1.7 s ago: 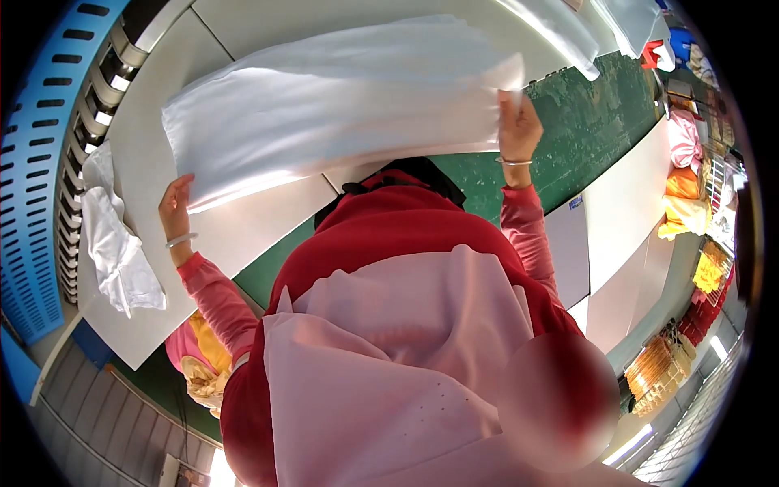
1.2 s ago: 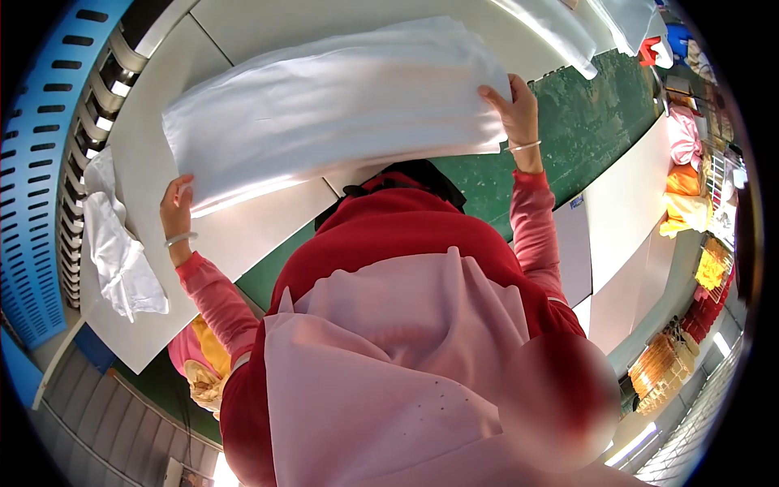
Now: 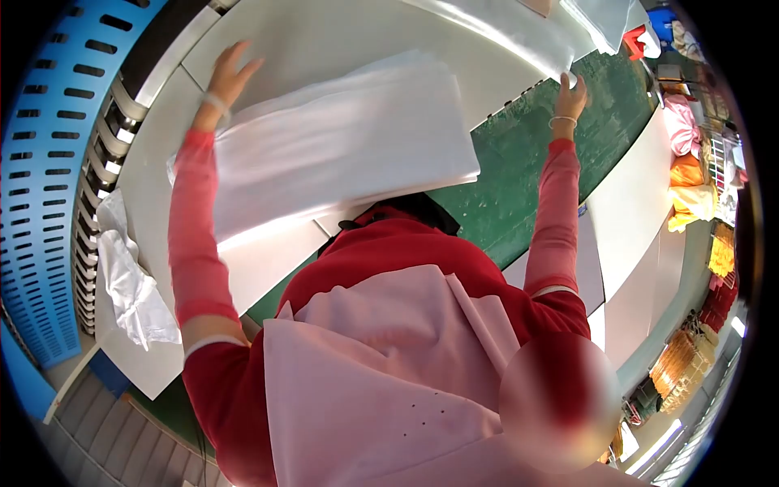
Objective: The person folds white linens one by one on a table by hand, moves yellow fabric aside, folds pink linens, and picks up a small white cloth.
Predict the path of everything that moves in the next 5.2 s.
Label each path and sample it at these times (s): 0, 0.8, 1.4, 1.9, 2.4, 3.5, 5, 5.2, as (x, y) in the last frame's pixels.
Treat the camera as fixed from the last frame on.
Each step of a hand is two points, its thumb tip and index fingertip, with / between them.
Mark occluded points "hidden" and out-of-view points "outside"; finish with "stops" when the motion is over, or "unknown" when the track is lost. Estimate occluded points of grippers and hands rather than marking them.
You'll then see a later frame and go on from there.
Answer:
white linen: (493, 18) (437, 3) (296, 141) (298, 157) (303, 159) hidden hidden hidden
stack of white linens: (338, 152) (338, 152) (338, 152) (338, 152) (338, 152) (353, 149) hidden outside
left hand: (259, 61)/(248, 41) outside (168, 238)/(165, 237) (187, 258)/(191, 261) (225, 207)/(191, 194) (219, 229)/(228, 220) outside (614, 36)/(600, 22)
right hand: (562, 72)/(580, 74) (614, 76)/(616, 66) (474, 162)/(463, 159) (474, 157)/(454, 146) (392, 142)/(399, 100) (501, 151)/(490, 143) unknown

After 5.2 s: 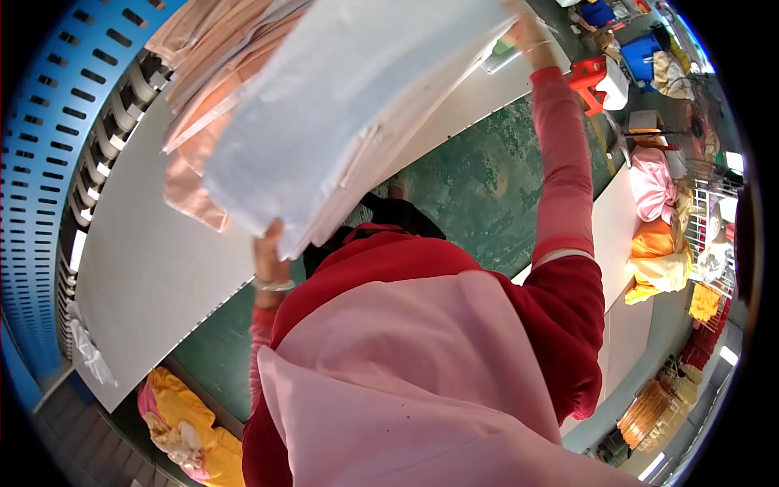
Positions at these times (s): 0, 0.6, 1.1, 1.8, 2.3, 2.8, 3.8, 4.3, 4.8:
stack of white linens: (359, 103) (374, 109) (367, 108) (327, 177) (220, 202) (130, 297) stops
pink linen: hidden hidden hidden hidden hidden (199, 168) (199, 168) (234, 145) (266, 197)
left hand: (285, 234)/(272, 214) (305, 233)/(304, 236) (304, 233)/(317, 219) (248, 304)/(253, 284) (169, 365)/(169, 343) (169, 361)/(173, 350) (116, 233)/(100, 233) (180, 221)/(183, 220) (204, 280)/(204, 277)
right hand: (496, 15)/(491, 12) (489, 28)/(486, 33) (485, 21)/(479, 33) (446, 87)/(436, 89) (260, 73)/(255, 74) (84, 218)/(85, 215) (308, 109)/(307, 101) (366, 59)/(368, 61) (348, 50)/(344, 26)

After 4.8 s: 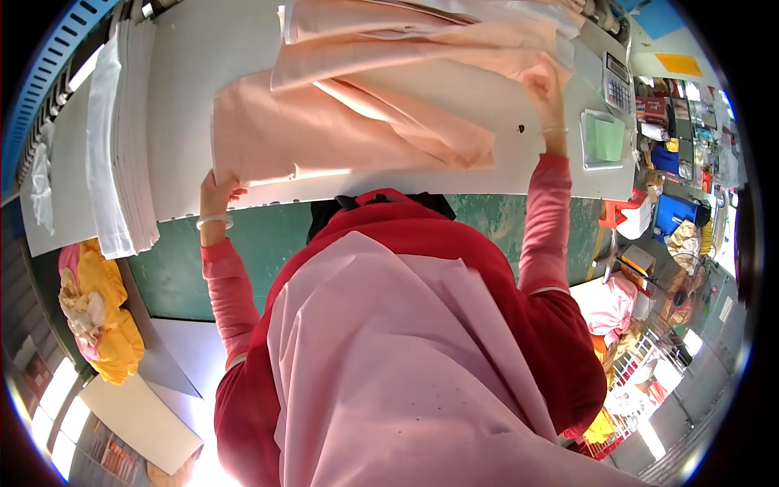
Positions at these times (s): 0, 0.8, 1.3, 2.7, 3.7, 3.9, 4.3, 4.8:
pink linen: (347, 131) (371, 128) (394, 156) (394, 156) hidden hidden hidden hidden
pink linen: (402, 55) (343, 77) (343, 77) (430, 77) (423, 152) stops
pink linen: hidden hidden (415, 64) (415, 64) (415, 64) (415, 64) (429, 66) (436, 55)
left hand: (234, 177)/(233, 174) (164, 174)/(166, 174) (258, 198)/(246, 179) (208, 69)/(208, 48) (332, 162)/(317, 121) (351, 152)/(338, 114) (300, 78)/(278, 63) (266, 9)/(275, 13)
right hand: (529, 81)/(540, 61) (557, 135)/(550, 133) (529, 171)/(534, 169) (611, 121)/(610, 105) (465, 158)/(485, 137) (448, 147)/(461, 117) (532, 113)/(553, 107) (579, 88)/(578, 91)

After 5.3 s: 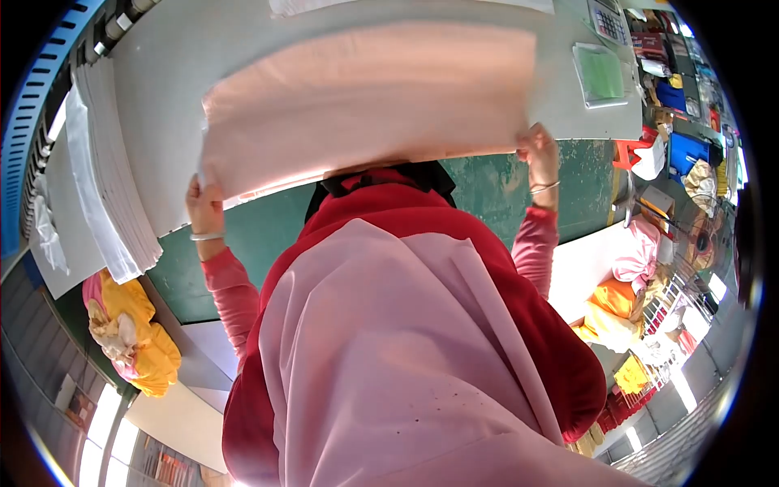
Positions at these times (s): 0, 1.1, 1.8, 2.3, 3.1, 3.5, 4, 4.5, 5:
pink and white linen: hidden outside outside (404, 9) (363, 106) (364, 106) (365, 105) (409, 74) (472, 52)
left hand: (211, 186)/(210, 176) (263, 21)/(266, 10) (269, 14)/(262, 11) (213, 21)/(227, 15) (218, 175)/(187, 160) (351, 144)/(333, 94) (260, 167)/(219, 145) (306, 139)/(277, 101) outside
right hand: (520, 134)/(529, 142) (544, 10)/(544, 6) (559, 30)/(552, 24) (595, 55)/(590, 50) (507, 136)/(519, 130) (417, 113)/(431, 77) (497, 139)/(514, 144) (562, 100)/(562, 100) outside

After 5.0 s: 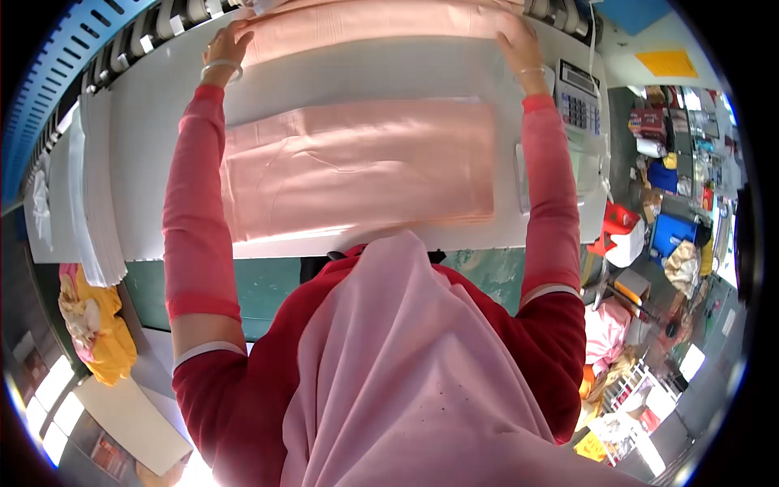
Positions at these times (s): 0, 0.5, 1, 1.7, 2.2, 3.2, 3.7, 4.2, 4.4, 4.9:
pink linen: (377, 24) (370, 43) (348, 173) (360, 164) (360, 164) hidden hidden hidden hidden hidden
pink linen: hidden hidden hidden (341, 31) (388, 19) (350, 177) (354, 171) (354, 171) (354, 171) hidden
pink linen: hidden hidden hidden hidden outside outside outside (385, 31) (354, 23) (352, 175)
left hand: (251, 32)/(245, 21) (175, 72)/(170, 69) (219, 245)/(224, 241) (242, 146)/(218, 128) (282, 37)/(286, 16) (217, 236)/(226, 220) (243, 156)/(213, 136) (227, 70)/(239, 68) (138, 72)/(147, 58) (217, 225)/(191, 206)
right hand: (501, 31)/(504, 14) (553, 35)/(555, 23) (486, 220)/(479, 211) (468, 137)/(490, 113) (500, 18)/(496, 7) (500, 207)/(488, 189) (503, 113)/(521, 95) (553, 14)/(548, 14) (594, 36)/(586, 30) (492, 208)/(506, 203)

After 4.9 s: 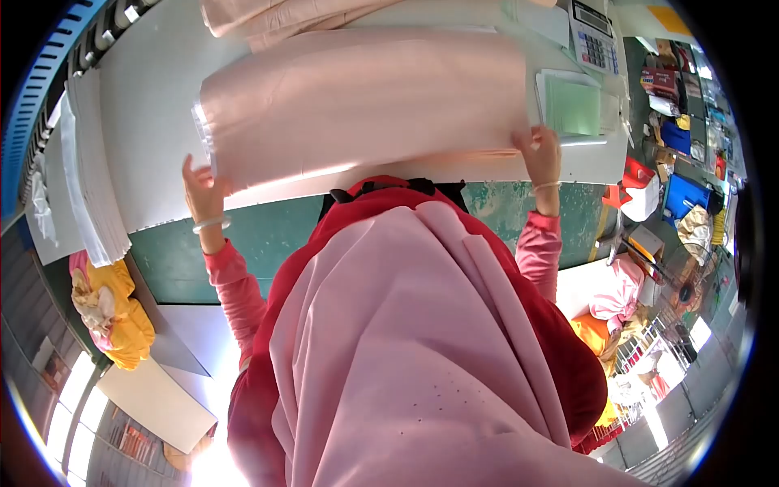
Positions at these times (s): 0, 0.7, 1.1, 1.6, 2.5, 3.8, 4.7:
pink linen: (365, 100) (382, 95) (382, 95) (382, 95) (382, 95) hidden hidden
pink linen: (329, 15) (329, 15) outside (386, 1) (362, 51) (329, 119) (331, 120)
left hand: (218, 171)/(190, 154) (227, 61)/(206, 63) (252, 24)/(252, 25) (244, 43)/(229, 30) (136, 153)/(134, 132) (220, 186)/(208, 186) (217, 190)/(210, 188)
right hand: (517, 137)/(531, 132) (540, 26)/(561, 15) outside (533, 9)/(533, 1) (582, 92)/(587, 99) (468, 105)/(484, 73) (468, 104)/(481, 73)

